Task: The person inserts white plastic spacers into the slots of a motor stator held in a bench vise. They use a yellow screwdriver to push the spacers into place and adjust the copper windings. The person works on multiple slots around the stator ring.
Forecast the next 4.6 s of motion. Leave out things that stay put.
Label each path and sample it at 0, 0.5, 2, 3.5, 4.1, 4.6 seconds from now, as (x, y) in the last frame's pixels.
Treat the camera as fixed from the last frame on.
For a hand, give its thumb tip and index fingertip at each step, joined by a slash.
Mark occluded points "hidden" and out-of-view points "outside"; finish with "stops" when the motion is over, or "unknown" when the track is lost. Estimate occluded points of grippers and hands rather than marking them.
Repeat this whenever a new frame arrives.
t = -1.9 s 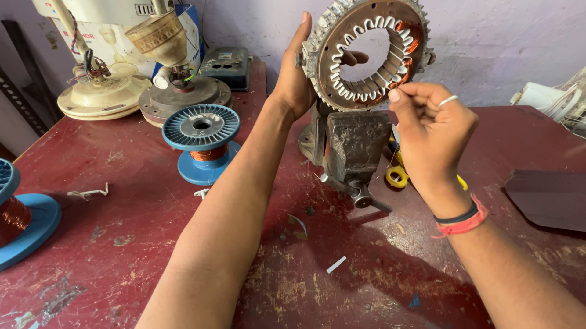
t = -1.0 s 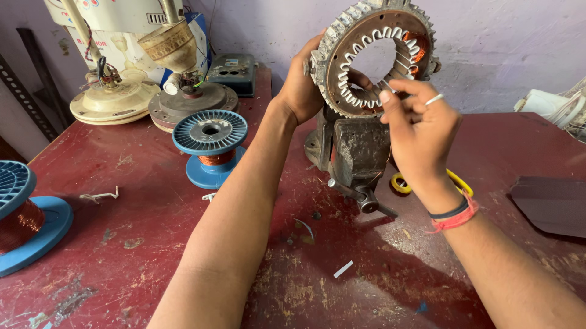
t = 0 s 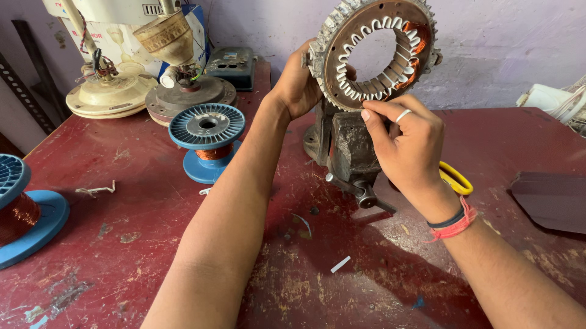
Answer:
thin copper wire strand: (362, 107) (378, 108) (384, 113) (394, 117) (394, 96) (391, 98)
left hand: (319, 40)/(344, 47) (331, 51)/(347, 64) (338, 54)/(362, 76) (356, 102)/(353, 52) (379, 107)/(369, 78) (377, 107)/(351, 55)
right hand: (366, 110)/(366, 102) (382, 109)/(384, 101) (398, 115)/(392, 117) (391, 127)/(399, 123) (386, 120)/(393, 95) (385, 121)/(394, 95)

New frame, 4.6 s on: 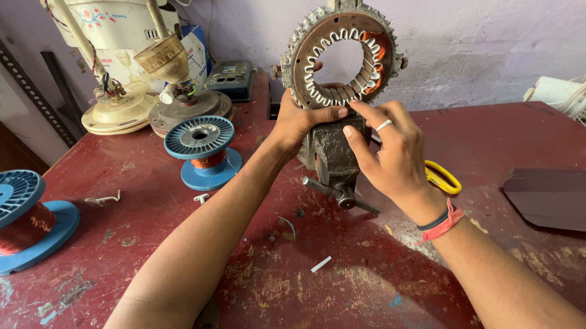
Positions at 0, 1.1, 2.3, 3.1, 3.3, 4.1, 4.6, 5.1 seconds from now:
thin copper wire strand: (350, 106) (359, 116) (353, 131) (353, 131) (353, 131) (353, 131) (353, 131) (333, 158)
left hand: (344, 115)/(322, 66) (342, 114)/(325, 73) (335, 110)/(326, 73) (335, 113)/(325, 74) (335, 113)/(328, 79) (336, 111)/(326, 80) (332, 110)/(325, 83) (334, 112)/(329, 85)
right hand: (348, 128)/(354, 103) (363, 130)/(363, 127) (354, 103)/(347, 59) (353, 110)/(344, 70) (353, 106)/(344, 71) (358, 105)/(346, 72) (368, 122)/(367, 116) (326, 196)/(344, 200)

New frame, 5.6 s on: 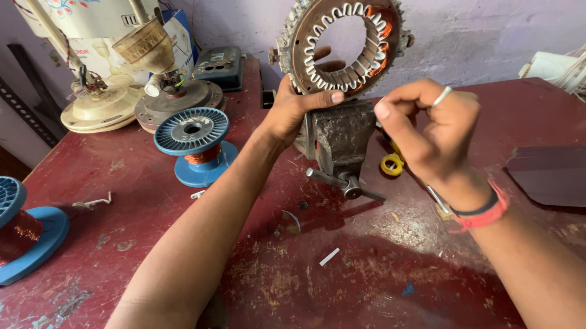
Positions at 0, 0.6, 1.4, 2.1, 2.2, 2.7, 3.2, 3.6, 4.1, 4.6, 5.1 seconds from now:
thin copper wire strand: (368, 104) (352, 123) (326, 145) (318, 141) (320, 140) (353, 96) (347, 97) (350, 102) (345, 99) (336, 100) (331, 105)
left hand: (340, 98)/(331, 53) (343, 97)/(332, 58) (342, 98)/(335, 70) (348, 104)/(340, 72) (348, 105)/(341, 75) (336, 94)/(327, 55) (337, 92)/(323, 50) (311, 96)/(328, 59) (275, 11)/(332, 27) (278, 10)/(333, 27) (276, 13)/(330, 31)
right hand: (379, 102)/(379, 111) (352, 142)/(353, 139) (315, 188)/(326, 185) (288, 190)/(298, 189) (292, 190)/(304, 189) (371, 94)/(369, 69) (362, 104)/(366, 76) (365, 96)/(370, 74) (365, 87)/(365, 71) (355, 94)/(356, 70) (342, 101)/(350, 93)

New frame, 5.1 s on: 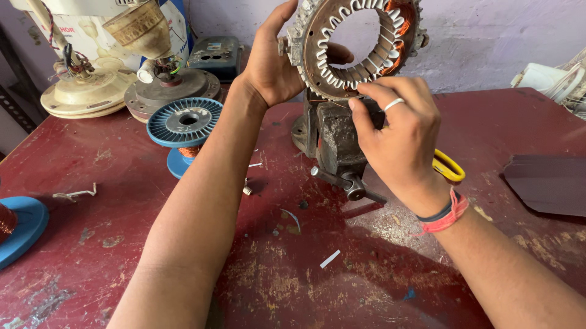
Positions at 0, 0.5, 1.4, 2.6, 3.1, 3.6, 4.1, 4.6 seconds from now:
thin copper wire strand: (342, 103) (367, 103) (368, 95) (345, 98) (346, 99) (357, 107) (363, 104) (368, 104)
left hand: (291, 1)/(345, 26) (291, 7)/(336, 26) (299, 20)/(329, 33) (315, 37)/(334, 48) (314, 39)/(334, 50) (314, 36)/(340, 53) (297, 26)/(339, 37) (296, 29)/(338, 39)
right hand: (355, 100)/(364, 92) (383, 101)/(386, 104) (373, 99)/(373, 98) (373, 88)/(375, 80) (372, 91)/(374, 83) (375, 97)/(372, 98) (376, 95)/(373, 90) (380, 107)/(377, 100)

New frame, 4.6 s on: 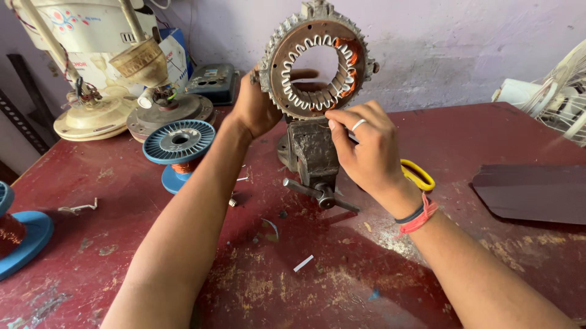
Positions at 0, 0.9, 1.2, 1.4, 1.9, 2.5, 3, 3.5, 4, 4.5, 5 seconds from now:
thin copper wire strand: (322, 118) (324, 121) (327, 121) (327, 123) (324, 106) (329, 119) (332, 117) (320, 134) (321, 117) (309, 145) hidden
left hand: (269, 59)/(307, 65) (324, 109)/(316, 88) (322, 108)/(315, 91) (321, 106)/(312, 89) (315, 103)/(302, 84) (321, 111)/(311, 87) (319, 112)/(306, 76) (319, 113)/(308, 78) (315, 109)/(307, 74) (314, 109)/(307, 77) (310, 110)/(306, 74)
right hand: (332, 120)/(330, 114) (331, 118)/(329, 113) (335, 122)/(332, 118) (336, 126)/(333, 122) (332, 121)/(329, 104) (343, 126)/(333, 121) (340, 117)/(344, 118) (318, 147)/(328, 152) (330, 133)/(326, 121) (305, 166)/(312, 164) (386, 158)/(401, 163)

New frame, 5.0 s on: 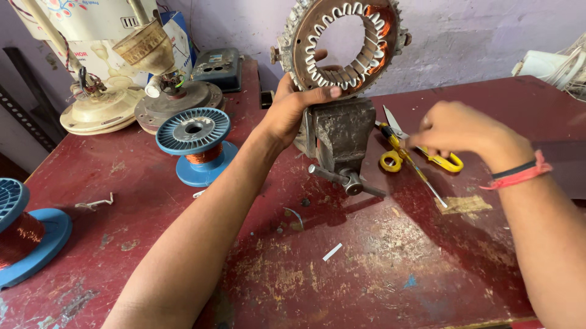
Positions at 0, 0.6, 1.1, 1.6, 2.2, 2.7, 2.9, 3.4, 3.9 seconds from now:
yellow screwdriver: (409, 160) (427, 122) outside (387, 23) (408, 35) (399, 26) (398, 26) (402, 23) (410, 29)
right hand: (412, 141)/(427, 145) (425, 124)/(437, 137) (413, 4)/outside (364, 42)/(378, 29) (359, 80)/(377, 59) (372, 58)/(370, 49) (374, 62)/(380, 45) (376, 58)/(377, 48) (384, 66)/(383, 54)

